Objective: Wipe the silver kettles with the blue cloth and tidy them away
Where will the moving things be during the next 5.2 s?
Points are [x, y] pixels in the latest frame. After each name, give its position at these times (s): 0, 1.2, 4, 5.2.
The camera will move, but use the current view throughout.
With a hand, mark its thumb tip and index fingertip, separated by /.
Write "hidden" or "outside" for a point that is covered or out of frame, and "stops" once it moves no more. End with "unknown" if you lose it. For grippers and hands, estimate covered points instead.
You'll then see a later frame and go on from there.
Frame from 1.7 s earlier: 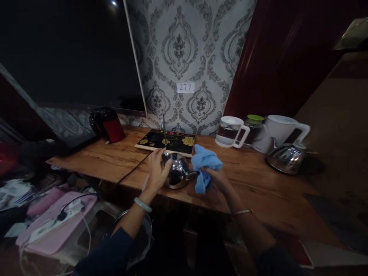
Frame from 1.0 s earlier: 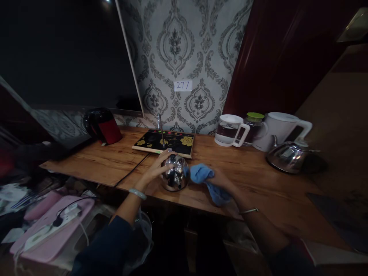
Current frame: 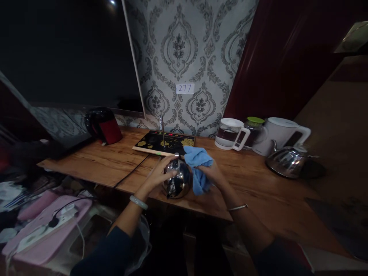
small silver kettle with black handle: [177, 179] [173, 181] [182, 176] [184, 175]
blue cloth: [198, 166] [192, 183] [202, 174] [217, 183]
left hand: [177, 172]/[178, 158] [174, 179]/[176, 159] [170, 173]/[170, 175] [178, 181]/[175, 169]
right hand: [190, 167]/[190, 158] [195, 187]/[187, 174] [200, 169]/[201, 165] [214, 179]/[213, 167]

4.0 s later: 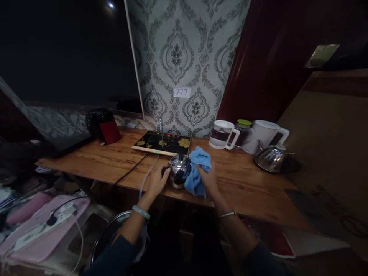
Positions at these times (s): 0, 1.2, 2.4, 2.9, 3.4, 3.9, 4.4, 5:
blue cloth: [198, 169] [210, 176] [199, 184] [194, 168] [193, 177] [192, 185] [176, 214] [177, 165]
left hand: [168, 169]/[168, 171] [176, 176]/[173, 166] [176, 175]/[172, 165] [175, 175]/[170, 165] [175, 175]/[172, 165] [184, 179]/[175, 166] [181, 205]/[172, 184] [177, 162]/[178, 157]
right hand: [196, 165]/[197, 162] [208, 173]/[207, 163] [199, 177]/[198, 174] [190, 160]/[190, 156] unknown

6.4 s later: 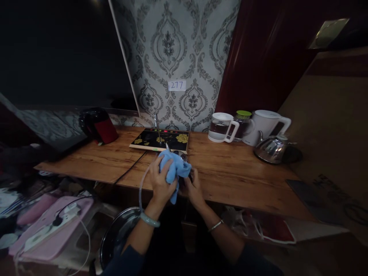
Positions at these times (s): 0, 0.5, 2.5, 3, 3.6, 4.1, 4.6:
small silver kettle with black handle: [178, 164] [177, 164] [177, 172] [176, 169] [180, 169] stops
blue cloth: [174, 169] [174, 181] [140, 180] [107, 160] stops
left hand: [174, 175]/[173, 162] [173, 187]/[179, 176] [134, 163]/[134, 161] [151, 162]/[150, 154] [167, 177]/[166, 170] stops
right hand: [186, 175]/[186, 171] [191, 173]/[187, 172] [191, 175]/[188, 174] [191, 171]/[189, 171] [190, 155]/[191, 161] stops

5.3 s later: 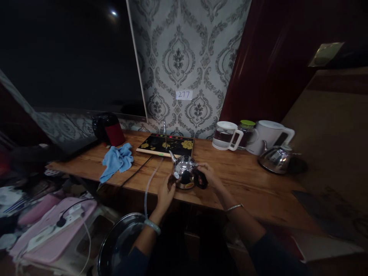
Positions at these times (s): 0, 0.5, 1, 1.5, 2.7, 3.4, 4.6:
small silver kettle with black handle: [186, 173] [185, 173] [184, 173] [181, 173] [179, 173] [176, 172] [170, 170]
left hand: [174, 183]/[173, 175] [174, 183]/[173, 174] [174, 183]/[173, 174] [175, 184]/[169, 171] [178, 185]/[166, 170] [176, 184]/[163, 170] [171, 181]/[157, 171]
right hand: [196, 165]/[198, 166] [195, 164]/[196, 165] [195, 166]/[197, 166] [191, 165]/[192, 165] [188, 165]/[190, 165] unknown

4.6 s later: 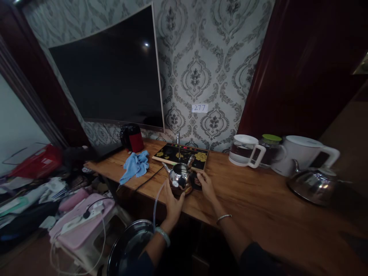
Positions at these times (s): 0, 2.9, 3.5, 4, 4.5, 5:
left hand: [182, 192]/[169, 179] [171, 141]/[171, 139] unknown
right hand: [196, 174]/[195, 173] [200, 183]/[198, 185] [198, 184]/[196, 186] [197, 180]/[196, 180] stops

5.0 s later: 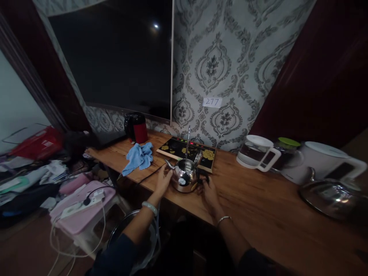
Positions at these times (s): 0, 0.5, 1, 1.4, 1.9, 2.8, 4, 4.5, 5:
left hand: [173, 170]/[172, 166] [179, 175]/[167, 166] [181, 178]/[169, 168] [179, 179]/[168, 170] stops

